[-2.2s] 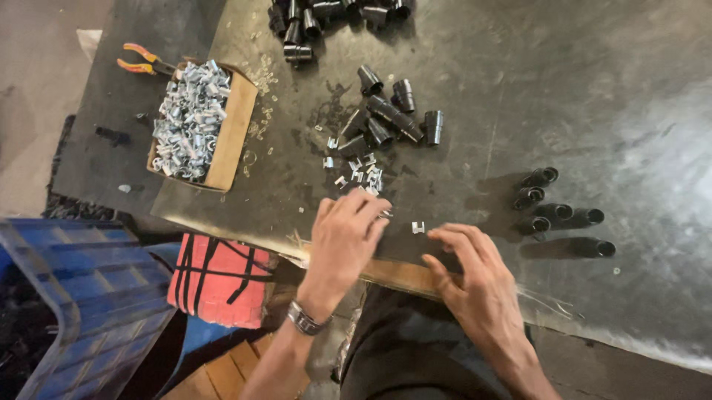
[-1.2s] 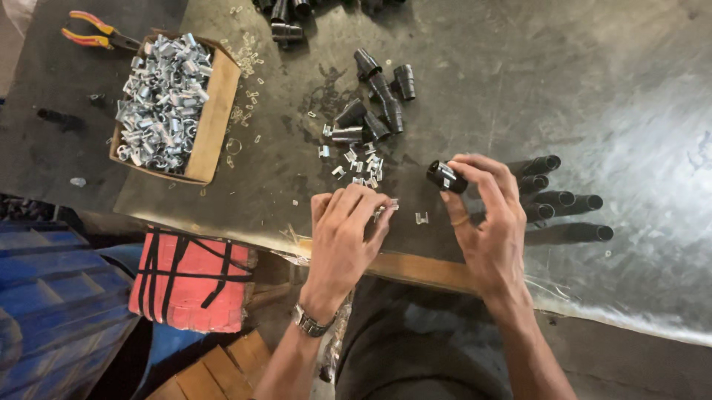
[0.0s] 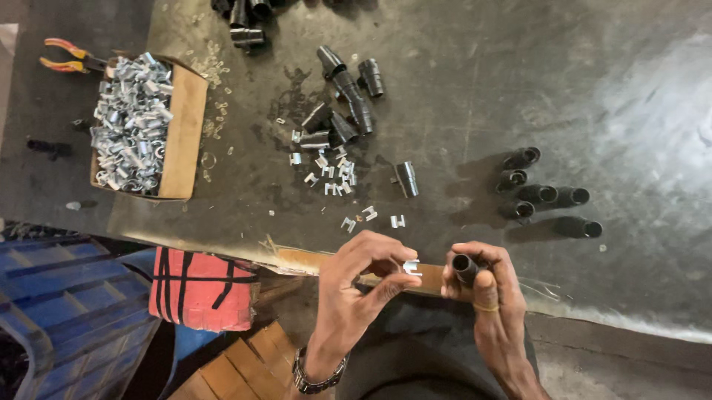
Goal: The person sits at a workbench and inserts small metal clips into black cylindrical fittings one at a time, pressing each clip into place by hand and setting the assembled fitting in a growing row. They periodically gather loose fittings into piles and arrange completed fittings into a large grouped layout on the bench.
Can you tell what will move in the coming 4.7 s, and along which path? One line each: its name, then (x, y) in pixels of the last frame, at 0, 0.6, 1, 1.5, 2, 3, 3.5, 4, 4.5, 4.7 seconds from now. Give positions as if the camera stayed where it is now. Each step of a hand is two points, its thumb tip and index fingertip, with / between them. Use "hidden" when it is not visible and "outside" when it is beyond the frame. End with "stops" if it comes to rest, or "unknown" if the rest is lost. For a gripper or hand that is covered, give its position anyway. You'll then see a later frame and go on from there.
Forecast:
black cylindrical fitting: (465, 267) (465, 277) (461, 281) (480, 267) (484, 191) (450, 249) (448, 286) (437, 284) (439, 225) (489, 189)
small silver metal clip: (411, 268) (444, 281) (445, 287) (462, 213) (478, 145) (410, 231) (414, 282) (420, 287) hidden hidden
left hand: (420, 275)/(411, 251) (446, 296)/(441, 269) (450, 301)/(442, 275) (461, 281)/(461, 253) (457, 211)/(451, 188) (420, 239)/(419, 222) (414, 292)/(411, 265) (425, 304)/(427, 274) (450, 241)/(447, 217) (486, 207)/(486, 176)
right hand: (482, 273)/(460, 249) (475, 292)/(465, 263) (466, 291)/(465, 266) (471, 280)/(480, 246) (479, 255)/(484, 235) (449, 265)/(452, 235) (456, 298)/(453, 274) (445, 290)/(451, 273) (476, 294)/(485, 251) (465, 284)/(465, 261)

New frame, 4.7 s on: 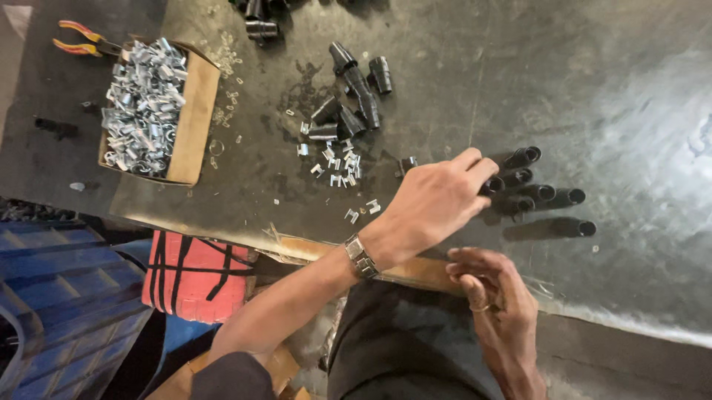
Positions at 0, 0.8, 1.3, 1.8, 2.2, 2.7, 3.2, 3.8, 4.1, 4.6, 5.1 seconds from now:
black cylindrical fitting: (408, 166) (410, 192) (430, 256) (442, 261) (431, 266) (434, 261) (452, 220) (494, 211) stops
black cylindrical fitting: (369, 111) (369, 111) (369, 111) (369, 111) (369, 111) (369, 111) (369, 111) (369, 111) (378, 143) (394, 198) (410, 256)
black cylindrical fitting: (352, 121) (352, 121) (352, 121) (352, 121) (352, 121) (352, 121) (352, 121) (352, 121) (351, 120) (369, 195) (371, 188)
small silver metal clip: hidden hidden (386, 246) (392, 254) (415, 265) hidden hidden hidden hidden hidden hidden
small silver metal clip: (352, 214) (352, 214) (352, 214) (352, 214) (352, 214) (352, 214) (352, 214) (356, 216) (352, 220) (337, 209) (383, 255)
left hand: (487, 201)/(488, 171) (389, 242)/(390, 220) (381, 260)/(386, 235) (389, 265)/(386, 245) (411, 276)/(410, 254) (420, 273)/(425, 247) (460, 232)/(453, 211) (361, 221)/(348, 205) (353, 222)/(345, 212) (330, 221)/(331, 200) (380, 263)/(373, 237)
right hand: (464, 274)/(465, 253) (414, 212)/(422, 183) (416, 268)/(440, 243) (445, 273)/(427, 254) (426, 276)/(430, 249) (432, 271)/(438, 245) (467, 274)/(487, 248) (393, 237)/(394, 211) (375, 151)/(334, 111) (409, 225)/(368, 173) (412, 273)/(412, 242)

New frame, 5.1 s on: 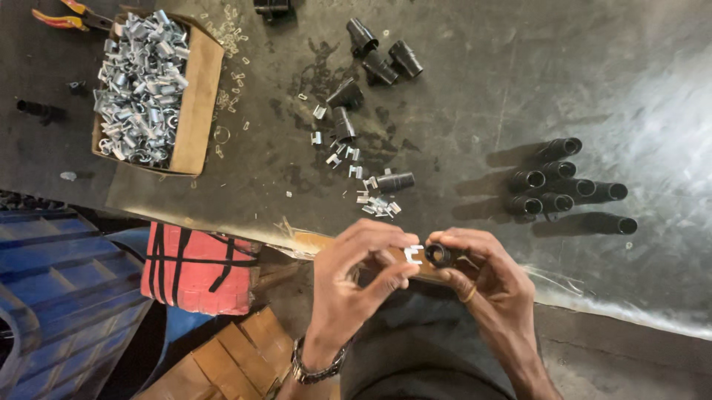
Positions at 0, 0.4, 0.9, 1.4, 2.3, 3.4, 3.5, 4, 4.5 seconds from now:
black cylindrical fitting: (438, 253) (444, 261) (459, 261) (504, 186) stops
black cylindrical fitting: (395, 181) (395, 181) (395, 181) (395, 181) (441, 235) (432, 241) (429, 245) (428, 245) (508, 218)
small silver metal clip: (413, 254) (435, 264) hidden hidden hidden hidden hidden hidden hidden
small silver metal clip: hidden hidden hidden hidden (374, 188) (414, 253) (418, 253) hidden hidden
left hand: (414, 265)/(408, 237) (439, 275)/(435, 251) (464, 284)/(458, 241) (494, 201)/(492, 169) (382, 189)/(377, 180) (418, 263)/(411, 241) (424, 263)/(416, 243) (439, 269)/(427, 229) (487, 239)/(483, 211)
right hand: (443, 274)/(444, 240) (450, 279)/(457, 250) (460, 279)/(471, 249) (492, 277)/(503, 266) (444, 256)/(453, 229) (432, 260)/(428, 226) (431, 263)/(426, 228) (441, 262)/(440, 229) (511, 274)/(531, 253)

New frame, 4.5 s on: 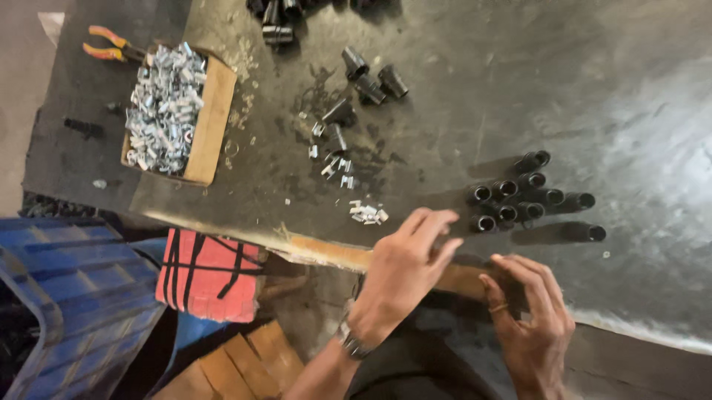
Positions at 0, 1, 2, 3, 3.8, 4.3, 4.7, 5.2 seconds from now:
black cylindrical fitting: (393, 81) (390, 82) (398, 268) (430, 284) (435, 290) (421, 220) (455, 210) (455, 210)
black cylindrical fitting: (369, 90) (364, 100) (406, 148) (406, 148) (406, 148) (406, 148) (406, 148) (410, 263)
small silver metal clip: hidden hidden (353, 253) (403, 284) hidden hidden hidden hidden
left hand: (458, 241)/(453, 215) (369, 169)/(356, 145) (349, 247)/(347, 240) (398, 297)/(397, 271) (421, 315)/(425, 265) (440, 234)/(433, 215) (415, 172)/(417, 127) (376, 300)/(370, 262)
right hand: (484, 276)/(501, 255) (372, 120)/(370, 82) (391, 279)/(397, 251) (429, 298)/(428, 273) (435, 304)/(447, 278) (471, 303)/(484, 291) (455, 299)/(464, 291) (405, 280)/(409, 262)

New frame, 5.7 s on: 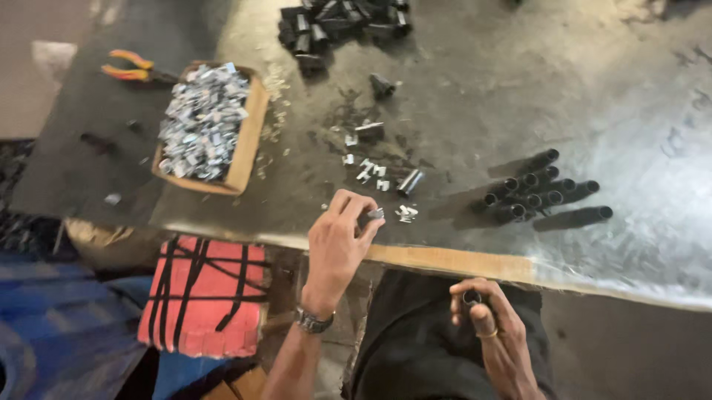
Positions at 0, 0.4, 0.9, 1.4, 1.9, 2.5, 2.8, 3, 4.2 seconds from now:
black cylindrical fitting: (471, 299) (440, 286) (446, 293) (455, 287) (485, 291) (482, 288) (486, 283) (500, 269) (555, 232)
black cylindrical fitting: (411, 181) (411, 181) (411, 181) (411, 181) (411, 181) (411, 181) (411, 181) (411, 181) (425, 190)
small silver metal clip: (376, 213) (370, 222) (373, 218) (408, 243) (472, 271) (490, 276) hidden hidden hidden
left hand: (382, 223)/(373, 210) (365, 223)/(363, 199) (371, 218)/(367, 206) (400, 263)/(414, 241) (472, 276)/(468, 262) (495, 287)/(494, 273) (508, 290)/(495, 253) (504, 275)/(490, 237) (406, 227)/(399, 224)
right hand: (468, 304)/(457, 291) (434, 302)/(433, 279) (447, 309)/(447, 284) (456, 299)/(461, 269) (487, 304)/(496, 270) (488, 302)/(499, 271) (492, 293)/(505, 266) (496, 270)/(522, 252) (435, 199)/(433, 177)

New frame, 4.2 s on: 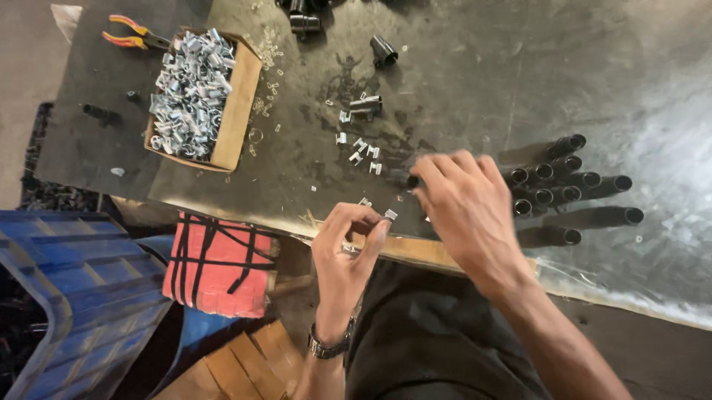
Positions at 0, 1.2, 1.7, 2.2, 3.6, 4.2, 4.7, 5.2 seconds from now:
black cylindrical fitting: (415, 180) (466, 276) (464, 279) (469, 283) (494, 226) stops
black cylindrical fitting: (366, 106) (366, 106) (366, 106) (366, 106) (360, 110) (462, 274) (438, 281) (432, 276)
small silver metal clip: (390, 214) (426, 267) (456, 278) hidden hidden hidden hidden hidden
small silver metal clip: hidden (439, 214) (439, 214) (439, 214) (362, 250) (390, 263) (423, 281) (420, 279)
left hand: (383, 224)/(374, 221) (427, 273)/(437, 260) (455, 290)/(450, 266) (476, 302)/(471, 268) (371, 257)/(357, 243) (391, 275)/(380, 256) (427, 292)/(418, 269) (426, 289)/(417, 269)
right hand: (419, 194)/(417, 170) (466, 292)/(472, 264) (466, 294)/(475, 269) (472, 297)/(483, 273) (363, 128)/(360, 98) (430, 272)/(449, 251) (433, 293)/(434, 255) (432, 280)/(434, 253)

